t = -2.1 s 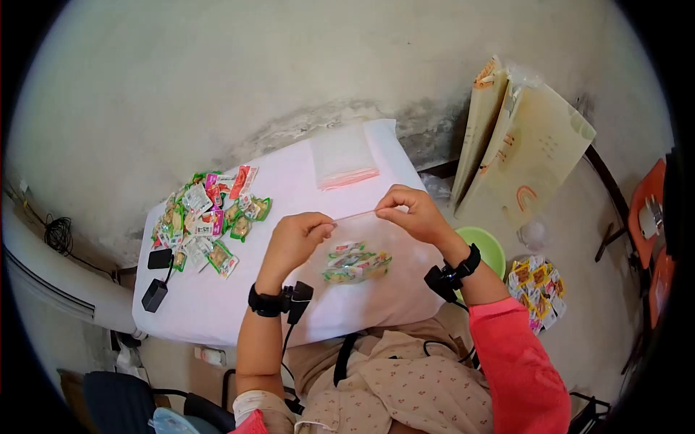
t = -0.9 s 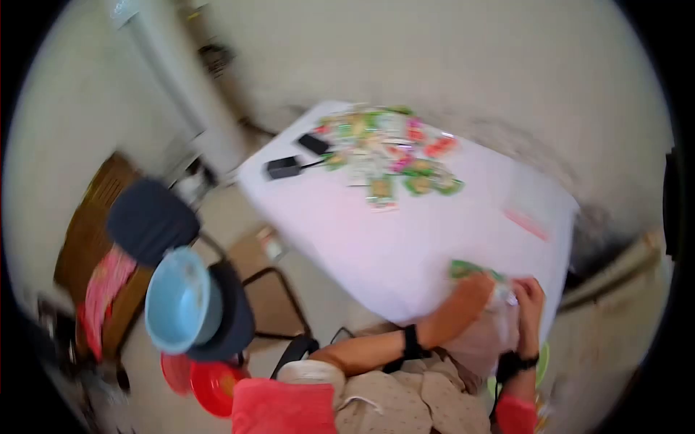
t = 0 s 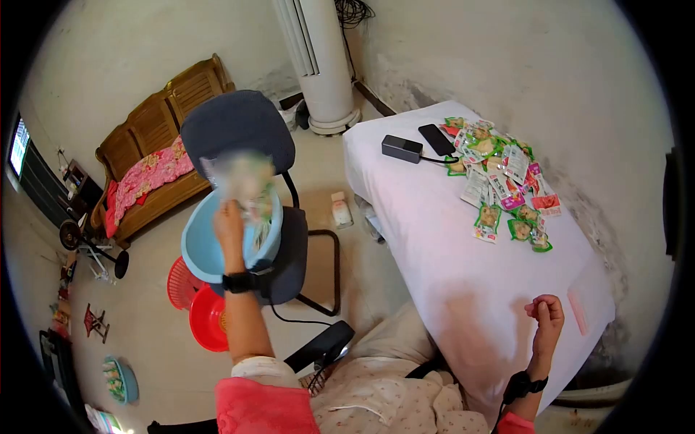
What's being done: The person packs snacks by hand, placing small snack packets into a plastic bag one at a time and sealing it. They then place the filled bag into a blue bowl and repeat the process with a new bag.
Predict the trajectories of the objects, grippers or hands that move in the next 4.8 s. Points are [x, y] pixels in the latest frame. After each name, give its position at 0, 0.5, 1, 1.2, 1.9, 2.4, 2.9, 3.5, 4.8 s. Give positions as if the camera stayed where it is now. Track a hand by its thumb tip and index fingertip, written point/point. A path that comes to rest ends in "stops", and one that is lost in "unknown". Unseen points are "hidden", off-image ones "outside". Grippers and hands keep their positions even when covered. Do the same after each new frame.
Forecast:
clear zip bag filled with snacks: [245, 189] [251, 203] [251, 212] [292, 227] stops
clear zip bag with red seal: [592, 299] [592, 299] [592, 299] [592, 299] [592, 299] [599, 297] [595, 299] [557, 300] [568, 292]
left hand: [237, 196]/[239, 199] [240, 206]/[237, 207] [230, 202]/[218, 202] [259, 169]/[246, 163] [518, 303]/[522, 303] [516, 302]/[520, 303] [523, 311]/[532, 308] [531, 333]/[537, 326] [510, 254]/[522, 240]
right hand: [542, 299]/[539, 300] [506, 287]/[501, 288] [496, 298]/[494, 295] [510, 310]/[509, 307] [588, 317]/[588, 317] [597, 314]/[598, 313] [584, 315]/[584, 315] [549, 325]/[552, 322] [561, 326]/[565, 323]

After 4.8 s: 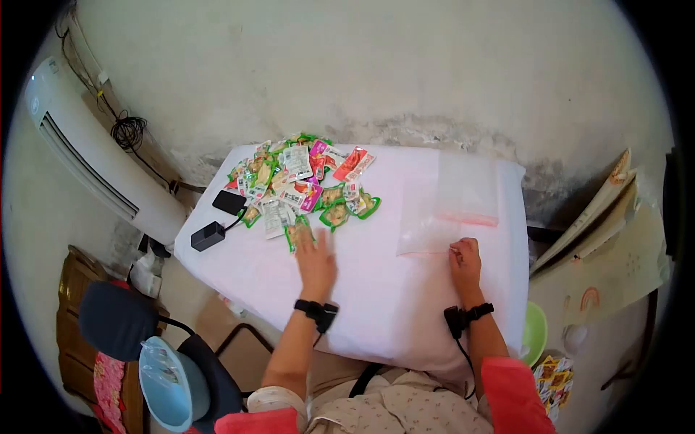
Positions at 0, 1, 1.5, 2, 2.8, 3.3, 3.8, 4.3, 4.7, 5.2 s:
clear zip bag with red seal: [428, 219] [406, 244] [388, 254] [399, 264] [417, 254] [419, 253] [414, 256] [416, 257] stops
green snack packet: [298, 232] [379, 300] [388, 291] [400, 277] [431, 248] [439, 241] [443, 248] stops
green snack packet: [331, 196] [331, 196] [331, 196] [331, 196] [331, 196] [331, 196] [331, 196] [323, 189] [325, 249] [374, 301]
left hand: [330, 251]/[327, 232] [365, 313]/[367, 302] [373, 301]/[376, 292] [385, 305]/[386, 293] [415, 276]/[427, 261] [418, 273]/[429, 258] [351, 234]/[354, 216] [317, 189]/[319, 186] [310, 259]/[315, 253] [360, 314]/[367, 307]
right hand: [452, 250]/[453, 245] [415, 289]/[412, 285] [411, 301]/[405, 297] [410, 308]/[413, 306] [412, 304]/[415, 302] [416, 302]/[419, 299] [417, 302]/[421, 301] [422, 299]/[425, 298] [421, 299]/[425, 299] [418, 304]/[421, 303]

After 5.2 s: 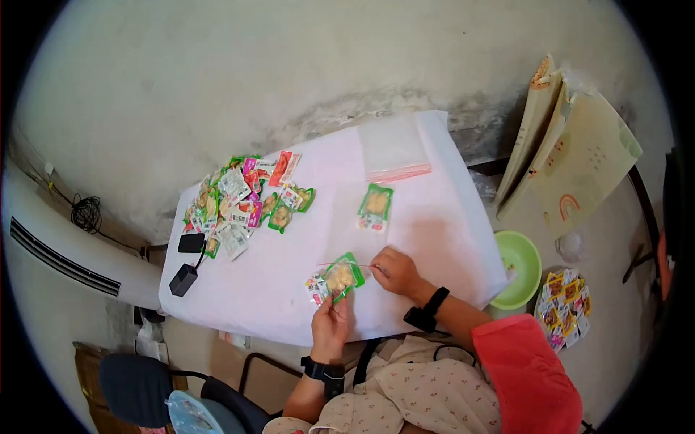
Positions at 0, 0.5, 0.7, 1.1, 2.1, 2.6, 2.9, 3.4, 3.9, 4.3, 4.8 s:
clear zip bag with red seal: [357, 226] [360, 225] [359, 223] [360, 225] [362, 228] [362, 227] [370, 234] [373, 237] [373, 237] [373, 237] [378, 238]
green snack packet: [336, 279] [352, 263] [354, 259] [358, 237] [351, 211] [347, 208] [351, 219] stops
green snack packet: [283, 212] [283, 212] [283, 212] [283, 212] [283, 212] [283, 212] [283, 212] [284, 210] [316, 251] [401, 298] [407, 281]
left hand: [327, 295]/[331, 287] [333, 274]/[342, 272] [342, 271]/[346, 268] [351, 250]/[352, 243] [368, 241]/[365, 223] [365, 234]/[359, 218] [381, 287]/[382, 273] [285, 224]/[277, 212] [299, 261]/[306, 255] [366, 289]/[365, 274] [373, 270]/[373, 261]
right hand: [374, 266]/[376, 264] [374, 268]/[376, 265] [374, 268]/[376, 266] [374, 269]/[377, 265] [386, 266]/[382, 265] [389, 267]/[385, 265] [408, 266]/[406, 262] [415, 265]/[414, 260] [383, 264]/[390, 225] [408, 301]/[405, 298] [417, 287]/[410, 282]

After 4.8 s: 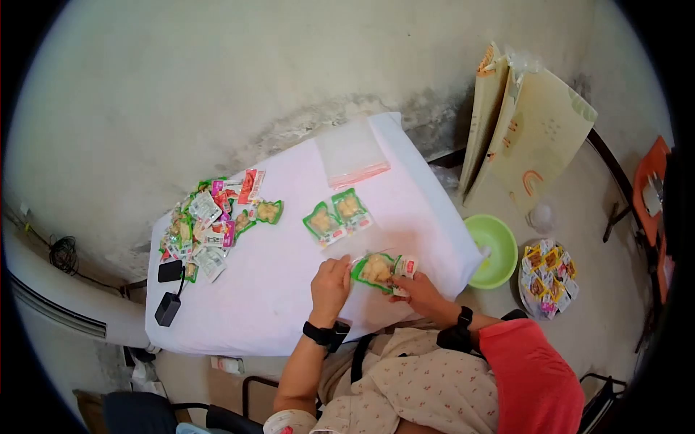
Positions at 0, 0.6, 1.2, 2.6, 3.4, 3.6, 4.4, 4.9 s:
green snack packet: [384, 271] [346, 228] [331, 216] [331, 237] stops
green snack packet: [266, 212] [266, 212] [266, 212] [269, 207] [296, 257] [346, 277] [389, 279] [378, 263]
left hand: [350, 265]/[348, 256] [354, 262]/[354, 253] [354, 259]/[352, 252] [283, 215]/[273, 199] [276, 264]/[278, 254] [319, 280]/[323, 266] [358, 266]/[358, 254] [367, 265]/[366, 257]
right hand: [395, 274]/[387, 272] [350, 239]/[345, 230] [340, 224]/[338, 223] [348, 261]/[346, 254] [389, 280]/[377, 273] [383, 278]/[373, 255] [397, 275]/[389, 264] [385, 276]/[380, 261]

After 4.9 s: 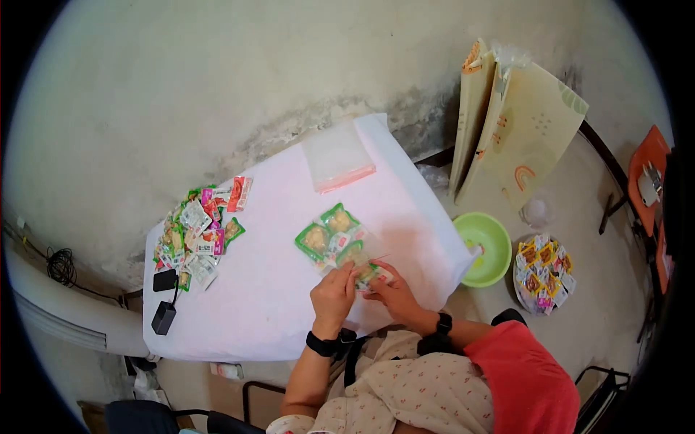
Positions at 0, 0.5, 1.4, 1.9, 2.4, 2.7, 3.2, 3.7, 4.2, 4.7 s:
clear zip bag with red seal: [342, 247] [339, 247] [336, 244] [338, 245] [340, 256] [342, 261] [332, 251] [353, 288] stops
green snack packet: [319, 243] [319, 243] [319, 243] [319, 243] [316, 246] [318, 250] [330, 279] [344, 311] stops
green snack packet: [363, 268] [335, 238] [334, 222] [336, 224] [342, 234] [346, 238] [360, 267] [376, 297] [375, 292] [375, 291]
left hand: [352, 270]/[350, 262] [355, 274]/[352, 265] [356, 274]/[353, 266] [349, 295]/[345, 283] [317, 306]/[318, 292] [320, 311]/[317, 297] [284, 262]/[285, 260] [292, 272]/[293, 268] [290, 275]/[295, 276] [290, 277]/[292, 276]
right hand: [370, 280]/[366, 265] [352, 249]/[347, 245] [351, 257]/[347, 240] [386, 259]/[385, 238] [391, 275]/[384, 267] [391, 271]/[388, 269] [376, 223]/[373, 219] [379, 232]/[375, 229] [382, 233]/[378, 230] [382, 231]/[381, 229]

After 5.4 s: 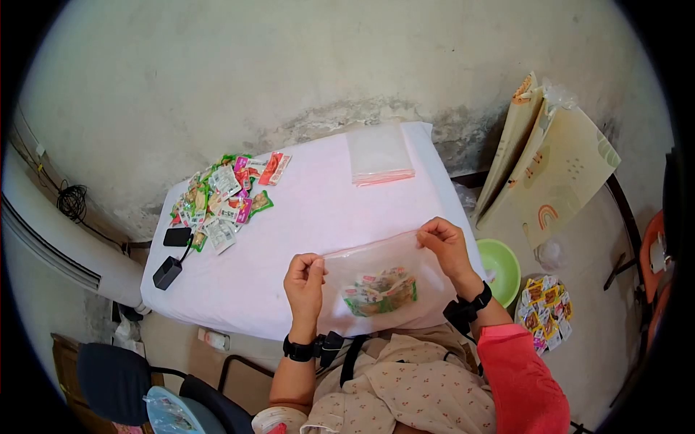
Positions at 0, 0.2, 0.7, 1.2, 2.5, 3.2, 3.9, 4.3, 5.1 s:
clear zip bag with red seal: [377, 281] [379, 280] [386, 280] [385, 280] [366, 278] [243, 331] [147, 432] [178, 422] hidden
left hand: [318, 258]/[321, 259] [319, 258]/[320, 258] [403, 243]/[401, 234] [351, 250]/[347, 248] [318, 255]/[316, 248] [211, 308]/[225, 306] [134, 433]/[137, 431] [163, 423]/[164, 421] [135, 402]/[135, 409]
right hand: [419, 233]/[419, 233] [419, 231]/[418, 233] [411, 237]/[410, 236] [411, 237]/[410, 236] [405, 230]/[406, 229] [339, 226]/[338, 228] [305, 253]/[307, 258] [301, 262]/[303, 267] [342, 244]/[342, 247]

